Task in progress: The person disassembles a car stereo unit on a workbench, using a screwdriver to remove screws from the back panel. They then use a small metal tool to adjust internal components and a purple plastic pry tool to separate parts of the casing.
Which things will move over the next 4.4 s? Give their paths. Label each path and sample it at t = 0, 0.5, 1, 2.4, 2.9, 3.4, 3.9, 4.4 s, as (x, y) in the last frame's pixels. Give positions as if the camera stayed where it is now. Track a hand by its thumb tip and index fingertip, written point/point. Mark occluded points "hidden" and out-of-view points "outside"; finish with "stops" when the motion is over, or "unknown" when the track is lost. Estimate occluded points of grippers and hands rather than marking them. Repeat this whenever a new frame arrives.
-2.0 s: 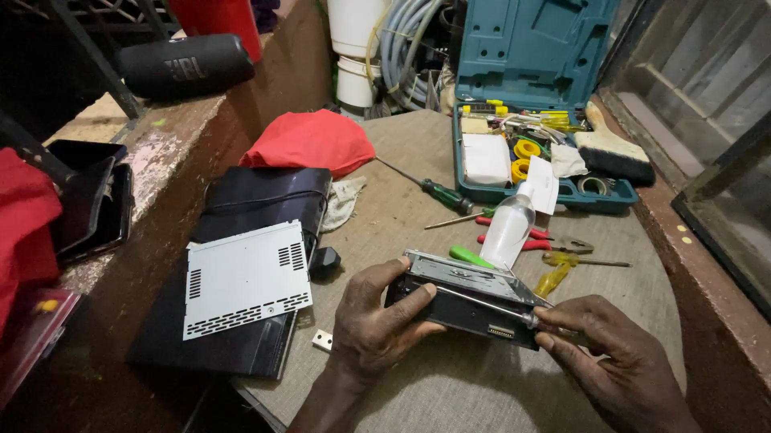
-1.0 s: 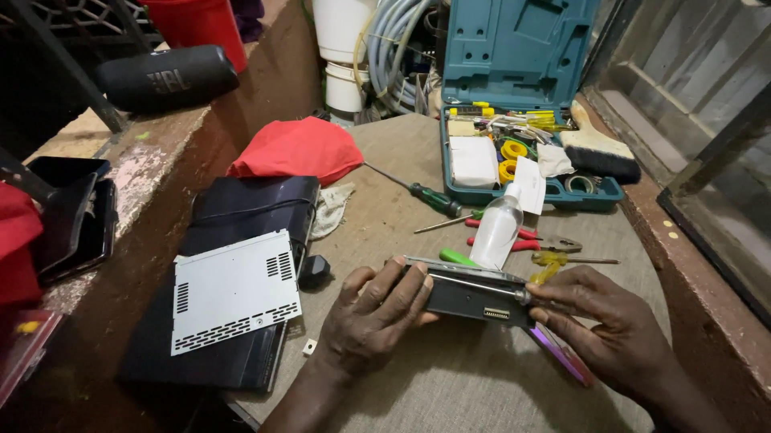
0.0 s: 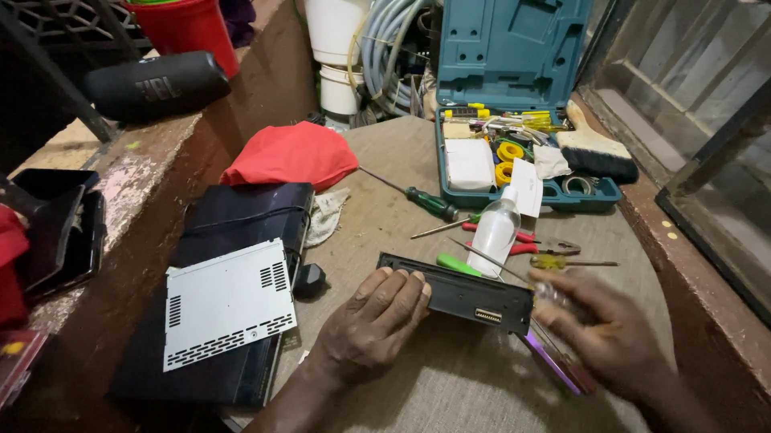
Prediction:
clear-handled screwdriver: (532, 286) (524, 295) (517, 292) (531, 291) (538, 276) (545, 286) (543, 273) (544, 274)
clear plastic bottle: (494, 236) (494, 236) (494, 236) (494, 236) (491, 230) (490, 229) (493, 232) (509, 242)
left hand: (417, 310)/(429, 290) (421, 301)/(434, 286) (427, 303)/(425, 305) (385, 350)/(363, 294) (385, 335)/(369, 286) (388, 355)/(371, 298) (392, 369)/(378, 306) (369, 349)/(374, 305)
right hand: (541, 317)/(532, 274) (500, 331)/(518, 268) (499, 327)/(515, 263) (508, 323)/(523, 267) (510, 308)/(522, 250) (506, 325)/(527, 271) (512, 307)/(522, 254) (513, 306)/(524, 262)

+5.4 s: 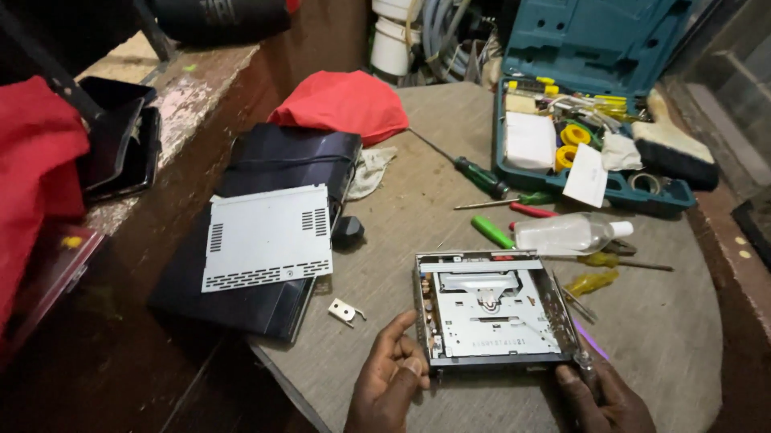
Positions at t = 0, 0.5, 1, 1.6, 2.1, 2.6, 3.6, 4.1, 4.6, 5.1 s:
car stereo unit: (492, 310) (479, 307) (473, 304) (473, 304) (473, 304) (473, 304) (472, 298) (460, 258) (460, 249) (455, 247)
clear-handled screwdriver: (577, 346) (567, 334) (564, 349) (502, 396) stops
left hand: (415, 357)/(411, 314) (417, 361)/(413, 315) (400, 374)/(391, 332) (413, 388)/(401, 339) (473, 419)/outside (444, 397)/(458, 366) (413, 352)/(412, 325) (406, 293)/(395, 280) (401, 284)/(391, 272) (397, 281)/(387, 268)
right hand: (566, 370)/(573, 332) (558, 356)/(552, 326) (560, 377)/(566, 357) (521, 415)/(528, 388) outside (553, 402)/(553, 413) (590, 271)/(579, 273) (579, 288)/(576, 276) (530, 277)/(518, 273) (504, 264)/(495, 272)

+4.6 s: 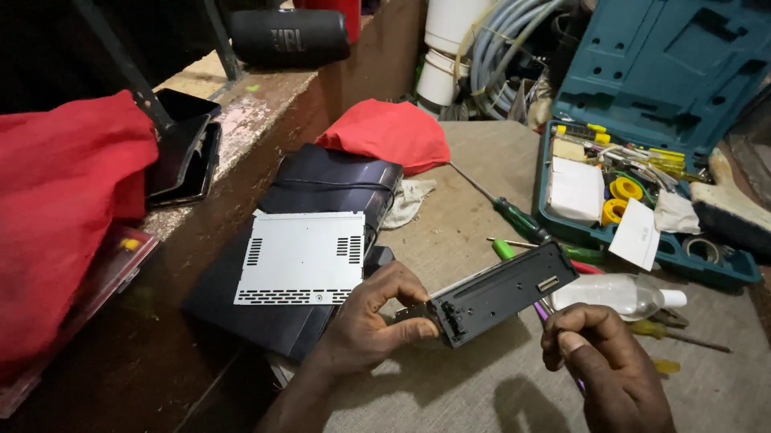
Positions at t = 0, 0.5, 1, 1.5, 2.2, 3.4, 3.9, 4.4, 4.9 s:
car stereo unit: (496, 296) (492, 293) (464, 310) (460, 308) (464, 282) (470, 270) (466, 265) (474, 264) (478, 264)
red-handled screwdriver: hidden hidden hidden hidden hidden hidden (625, 426) (698, 279) (580, 202)
left hand: (434, 327)/(424, 312) (431, 324)/(421, 308) (428, 328)/(420, 305) (425, 324)/(420, 301) (413, 304)/(415, 263) (451, 301)/(422, 253) (448, 299)/(418, 254) (457, 302)/(424, 250) (458, 305)/(422, 256)
right hand: (570, 337)/(556, 331) (543, 320)/(531, 325) (465, 292)/(466, 303) (435, 295)/(447, 300) (479, 266)/(486, 283) (534, 383)/(531, 382) outside (762, 273)/(757, 261) (621, 198)/(658, 124)

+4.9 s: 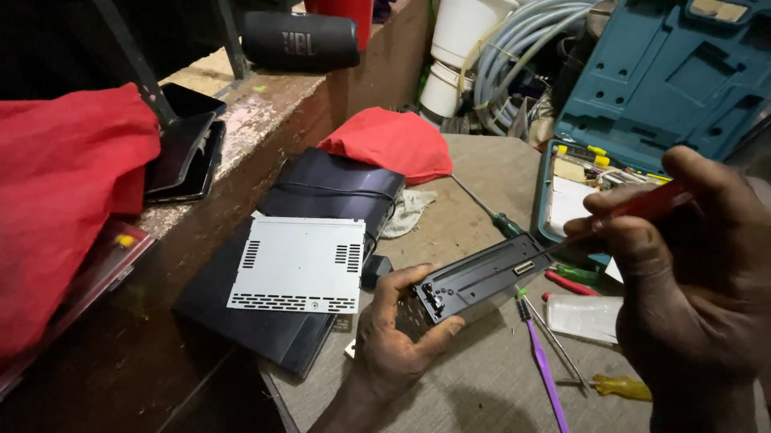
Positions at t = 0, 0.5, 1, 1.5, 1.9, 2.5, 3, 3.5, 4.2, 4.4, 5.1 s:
red-handled screwdriver: (590, 229) (572, 227) (549, 220) (547, 213) (550, 213) (540, 215) (534, 214) stops
left hand: (458, 323)/(424, 269) (460, 323)/(425, 269) (459, 323)/(425, 269) (461, 325)/(432, 267) (467, 325)/(432, 272) (475, 319)/(430, 258) stops
right hand: (632, 227)/(673, 157) (613, 212)/(650, 143) (562, 204)/(612, 124) (568, 183)/(608, 131) (591, 172)/(593, 133) (584, 172)/(570, 118) (548, 177)/(552, 123) (531, 164)/(546, 133) (562, 168)/(548, 110) (538, 154)/(547, 130) (541, 150)/(552, 129)

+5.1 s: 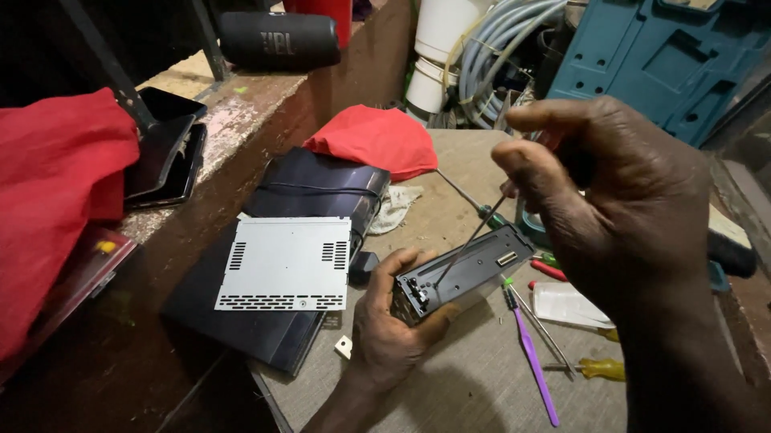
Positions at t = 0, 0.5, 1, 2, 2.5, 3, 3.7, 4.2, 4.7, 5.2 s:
red-handled screwdriver: (502, 200) (497, 200) (508, 206) (572, 180) (565, 184) (553, 191) (559, 176) (564, 176) stops
left hand: (457, 311)/(415, 249) (460, 310)/(418, 248) (471, 316)/(427, 244) (466, 310)/(433, 253) stops
right hand: (506, 141)/(515, 120) (495, 159)/(499, 123) (515, 184)/(518, 114) (585, 150)/(602, 84) (582, 156)/(593, 87) (543, 177)/(560, 105) (573, 138)/(567, 92) (553, 131)/(561, 108) (550, 132)/(564, 102) (589, 141)/(561, 80)

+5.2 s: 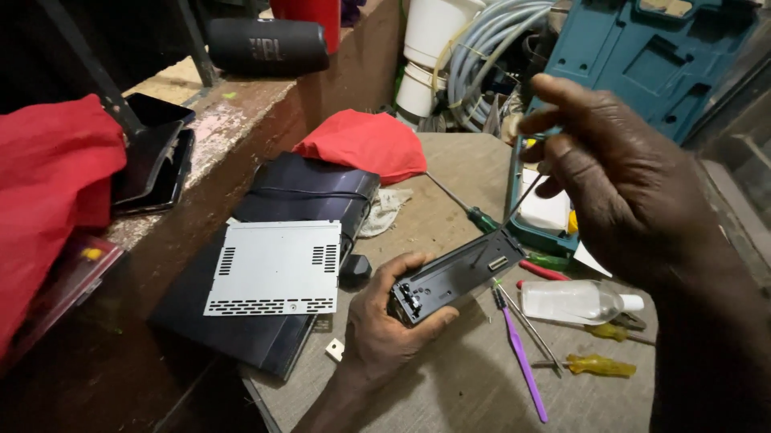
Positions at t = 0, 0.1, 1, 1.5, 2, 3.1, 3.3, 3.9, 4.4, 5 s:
car stereo unit: (457, 277) (456, 276) (455, 276) (455, 277) (455, 278) (455, 279) (453, 281) (458, 283) (457, 288) (455, 292)
red-handled screwdriver: (538, 177) (538, 184) (545, 177) (547, 184) (552, 181) (552, 191) (553, 203) (555, 278) (537, 271) (519, 273)
left hand: (451, 312)/(419, 255) (451, 311)/(419, 254) (452, 313)/(418, 255) (453, 313)/(419, 256) (451, 315)/(418, 257) (452, 316)/(418, 257) (451, 319)/(414, 255) (450, 326)/(418, 268) (453, 333)/(418, 271) (456, 338)/(421, 274)
right hand: (559, 141)/(532, 83) (537, 138)/(526, 100) (541, 145)/(536, 108) (531, 144)/(545, 133) (539, 144)/(551, 121) (543, 166)/(553, 142) (563, 168)/(571, 131) (620, 279)/(626, 201) (586, 264)/(578, 194) (518, 265)/(531, 176)

